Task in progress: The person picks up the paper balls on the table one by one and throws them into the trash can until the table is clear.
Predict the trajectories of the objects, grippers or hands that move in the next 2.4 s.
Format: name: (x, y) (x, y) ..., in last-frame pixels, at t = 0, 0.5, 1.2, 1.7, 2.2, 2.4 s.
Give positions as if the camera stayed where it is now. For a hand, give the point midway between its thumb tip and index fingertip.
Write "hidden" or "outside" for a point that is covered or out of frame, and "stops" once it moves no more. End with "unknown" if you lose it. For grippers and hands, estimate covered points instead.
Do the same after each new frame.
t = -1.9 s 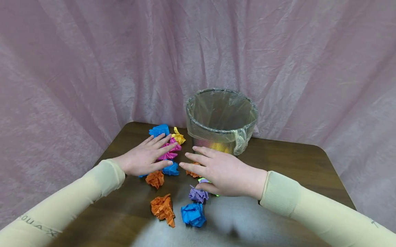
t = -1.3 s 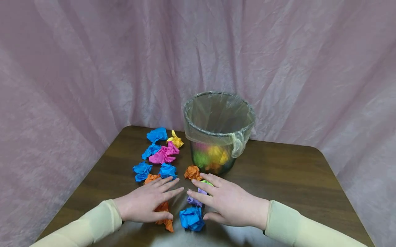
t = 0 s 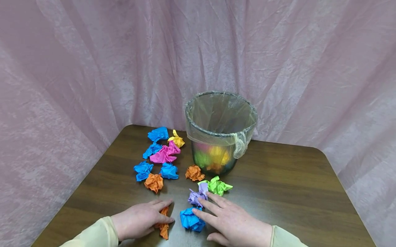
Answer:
large crumpled orange paper ball: (163, 220) (162, 219) (160, 210) (159, 192) (156, 178) hidden
left hand: (165, 224) (164, 220) (163, 211) (160, 194) (156, 183) unknown
right hand: (198, 223) (197, 224) (195, 218) (190, 209) (184, 200) unknown

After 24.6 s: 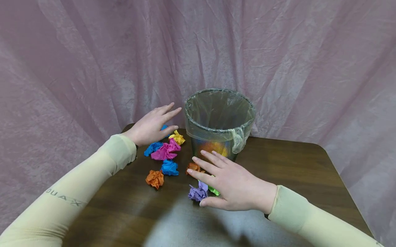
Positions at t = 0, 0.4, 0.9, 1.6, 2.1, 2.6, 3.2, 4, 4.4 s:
small crumpled orange paper ball: (155, 179) (155, 179) (155, 179) (155, 179) (156, 179) (157, 180) (153, 182) (147, 155) hidden
left hand: (178, 119) (176, 140) (169, 161) (163, 181) (161, 184) (159, 184) (156, 185) (149, 159) unknown

